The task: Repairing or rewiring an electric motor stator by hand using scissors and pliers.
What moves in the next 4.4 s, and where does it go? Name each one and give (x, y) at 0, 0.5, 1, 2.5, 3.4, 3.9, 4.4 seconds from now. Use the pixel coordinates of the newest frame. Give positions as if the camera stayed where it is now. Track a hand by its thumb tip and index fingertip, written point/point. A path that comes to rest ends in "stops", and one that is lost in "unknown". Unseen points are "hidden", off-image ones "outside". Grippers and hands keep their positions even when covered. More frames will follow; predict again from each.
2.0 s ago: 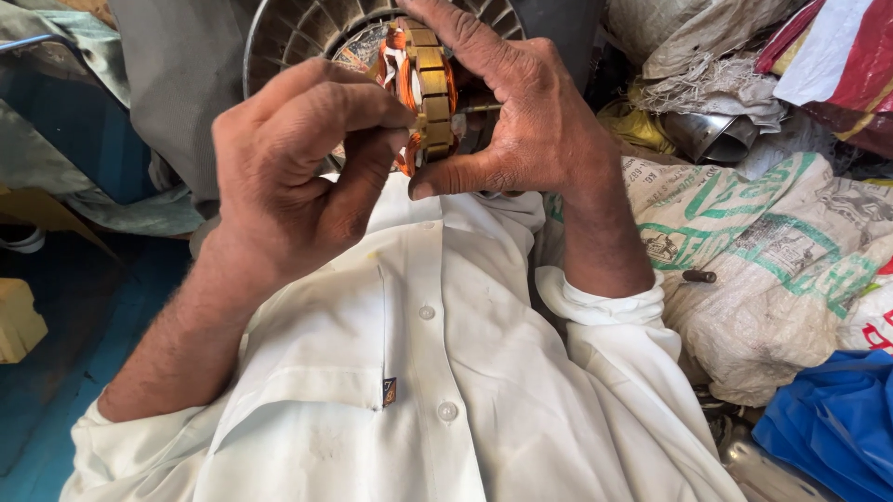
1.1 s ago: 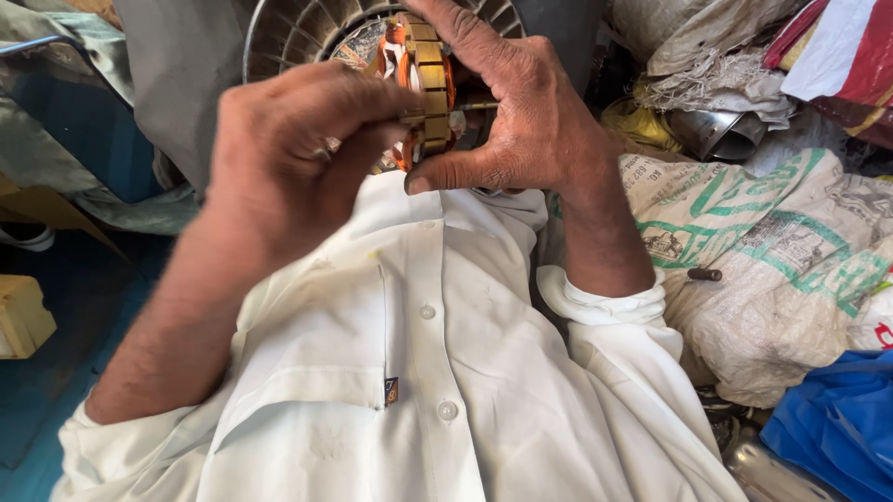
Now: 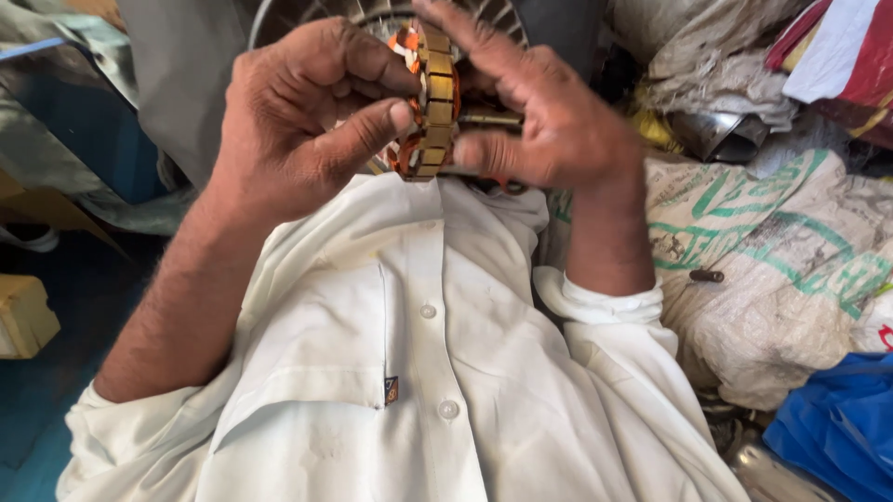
motor stator with copper windings: (427, 100) (433, 104) (442, 95) (458, 113) stops
orange-handled scissors: (491, 179) (491, 179) (491, 179) hidden hidden (510, 220) (583, 254)
left hand: (414, 111)/(406, 88) (415, 105)/(408, 93) (437, 137)/(439, 111) (305, 127)/(304, 86) (299, 98)/(307, 79) (287, 88)/(270, 71) (344, 117)/(346, 106)
right hand: (453, 174)/(443, 6) (469, 116)/(444, 18) (484, 129)/(440, 20) (509, 186)/(505, 165) (516, 175)/(499, 154) (536, 224)/(518, 191) (590, 277)/(575, 223)

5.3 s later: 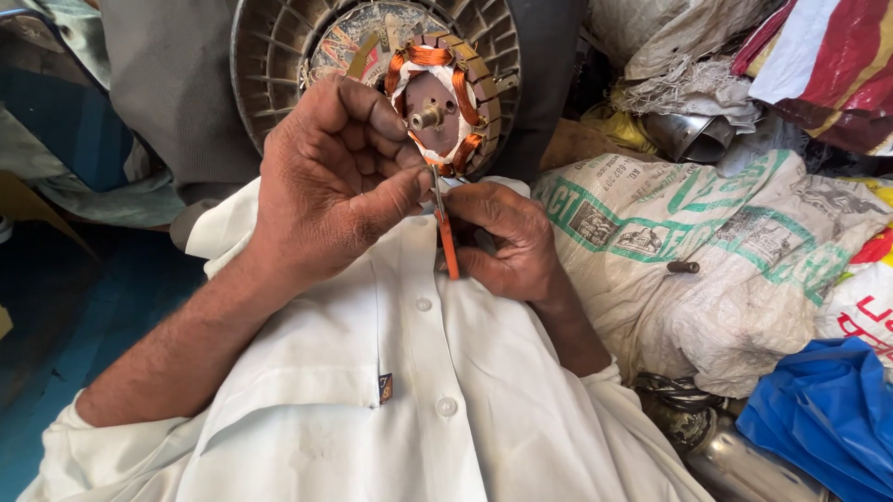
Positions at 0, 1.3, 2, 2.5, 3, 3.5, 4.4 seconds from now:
motor stator with copper windings: (441, 106) (441, 106) (441, 106) (440, 101) (435, 79) stops
orange-handled scissors: (444, 227) (478, 186) stops
left hand: (423, 176)/(393, 134) (457, 235)/(493, 202) (474, 198)/(481, 181) (421, 131)/(421, 120) (386, 117)/(377, 92) (399, 108)/(392, 86) (387, 104)/(386, 92)
right hand: (444, 269)/(444, 202) (497, 211)/(497, 190) (489, 195)/(502, 182) (454, 183)/(526, 51) (444, 165)/outside (480, 128)/outside (475, 109)/(462, 22)

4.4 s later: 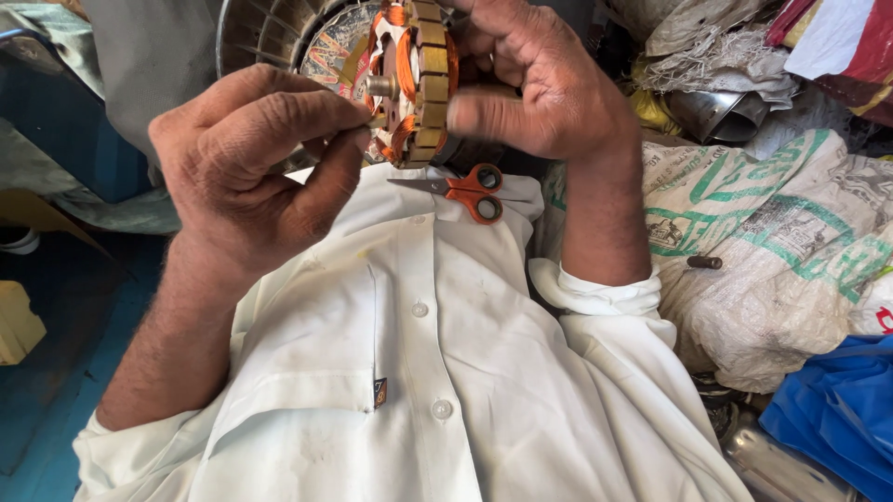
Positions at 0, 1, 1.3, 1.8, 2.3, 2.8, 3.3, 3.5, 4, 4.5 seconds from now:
motor stator with copper windings: (414, 84) (416, 82) (417, 87) (416, 84) (417, 82) (427, 87) (449, 108) (443, 118) (456, 109) (459, 105)
left hand: (352, 124)/(347, 113) (395, 136)/(396, 125) (396, 134)/(401, 126) (400, 123)/(401, 124) (405, 122)/(392, 118) (410, 136)/(409, 127) (426, 137)/(452, 125) (356, 73)/(370, 59) (325, 79)/(315, 64) (383, 75)/(372, 77)
right hand: (457, 113)/(439, 18) (444, 143)/(421, 25) (443, 149)/(419, 23) (442, 139)/(425, 15) (440, 143)/(426, 36) (447, 147)/(441, 8) (483, 130)/(413, 13) (488, 134)/(407, 46) (499, 118)/(404, 42) (501, 115)/(412, 44)

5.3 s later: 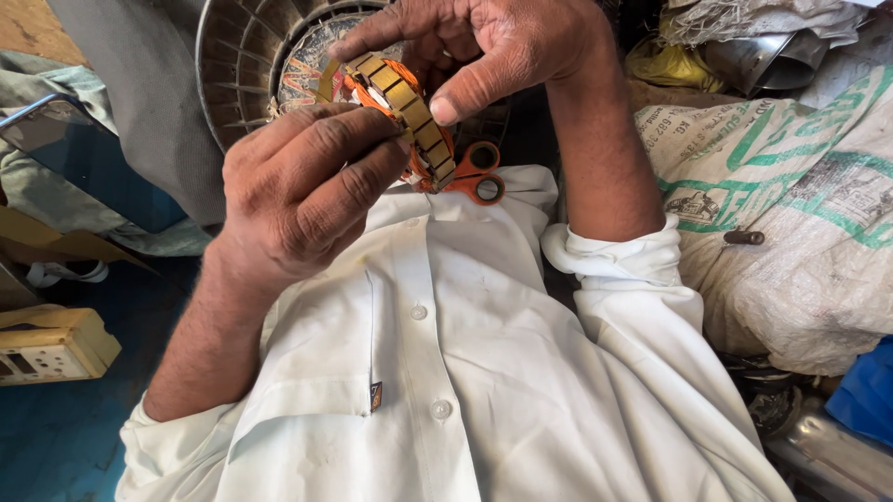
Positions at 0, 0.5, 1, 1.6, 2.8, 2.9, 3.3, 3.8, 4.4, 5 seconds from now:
motor stator with copper windings: (405, 117) (403, 115) (415, 122) (410, 121) (417, 124) (412, 119) (409, 125) (408, 115) (397, 123) (387, 138)
left hand: (396, 159)/(402, 140) (400, 166)/(410, 138) (387, 177)/(409, 149) (377, 175)/(415, 140) (414, 147)/(401, 128) (412, 146)/(402, 131) (399, 155)/(408, 139) (400, 179)/(420, 142) (392, 155)/(399, 135) (415, 218)/(412, 212)
right hand: (446, 121)/(350, 62) (445, 122)/(348, 63) (447, 134)/(357, 66) (445, 126)/(358, 62) (450, 122)/(387, 42) (447, 113)/(401, 24) (461, 142)/(457, 71) (454, 153)/(454, 110) (431, 175)/(446, 117) (440, 209)/(451, 191)

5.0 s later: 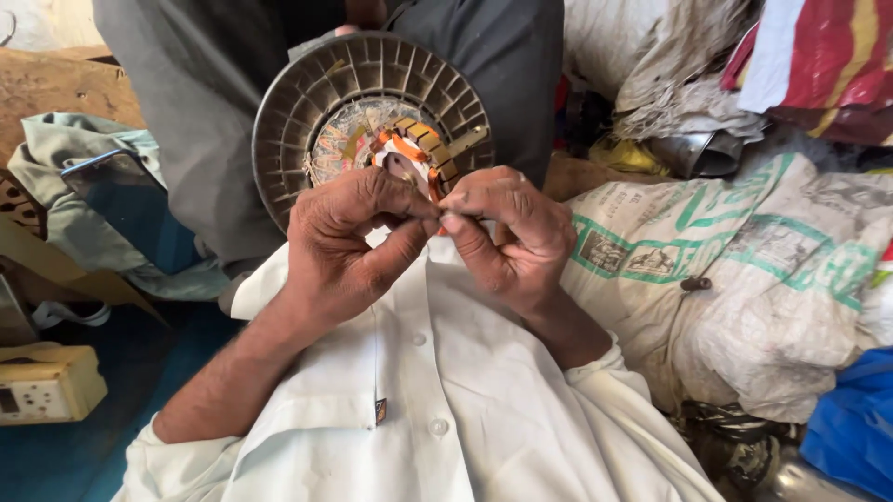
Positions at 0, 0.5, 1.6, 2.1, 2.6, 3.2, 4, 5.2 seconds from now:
orange-handled scissors: (460, 220) (460, 220) (458, 273) (460, 260) (482, 253) (467, 252) (464, 250) (454, 229)
left hand: (430, 222)/(429, 216) (410, 221)/(413, 196) (405, 228)/(386, 181) (425, 246)/(398, 199) (415, 228)/(396, 192) (426, 224)/(405, 163) (421, 211)/(386, 163) (409, 203)/(413, 176)
right hand: (450, 217)/(459, 201) (516, 218)/(522, 191) (457, 306)/(463, 234) (460, 279)/(458, 231) (479, 268)/(484, 219) (473, 271)/(467, 219) (468, 266)/(462, 216) (470, 255)/(460, 241)

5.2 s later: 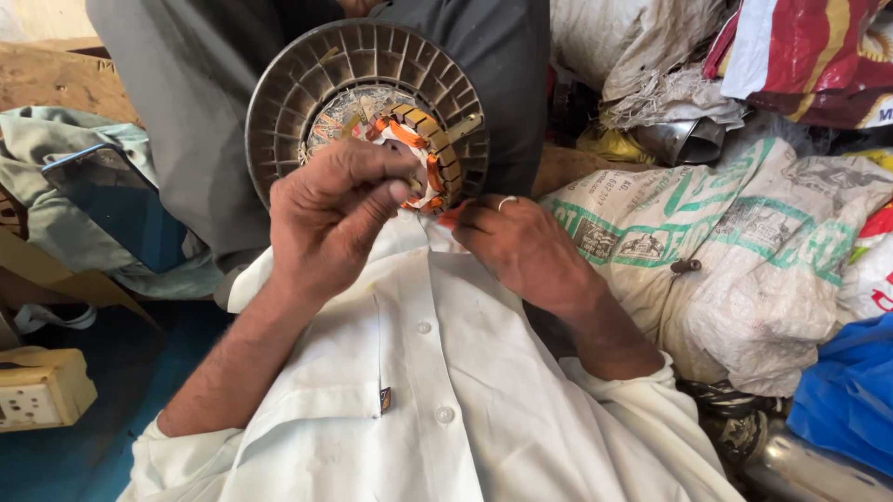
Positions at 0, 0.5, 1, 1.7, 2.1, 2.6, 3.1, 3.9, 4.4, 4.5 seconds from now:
orange-handled scissors: (449, 219) (461, 203) stops
left hand: (405, 191)/(409, 163) (443, 241)/(456, 222) (444, 232)/(453, 214) (437, 235)/(454, 210) (421, 177)/(430, 156) (424, 182)/(434, 165) (422, 182)/(436, 162) (421, 180)/(444, 157) (426, 186)/(445, 160) (423, 188)/(447, 162)
right hand: (466, 244)/(456, 230) (461, 242)/(471, 212) (454, 245)/(466, 220) (467, 218)/(461, 208) (432, 200)/(454, 140) (437, 205)/(451, 146) (438, 207)/(451, 147) stops

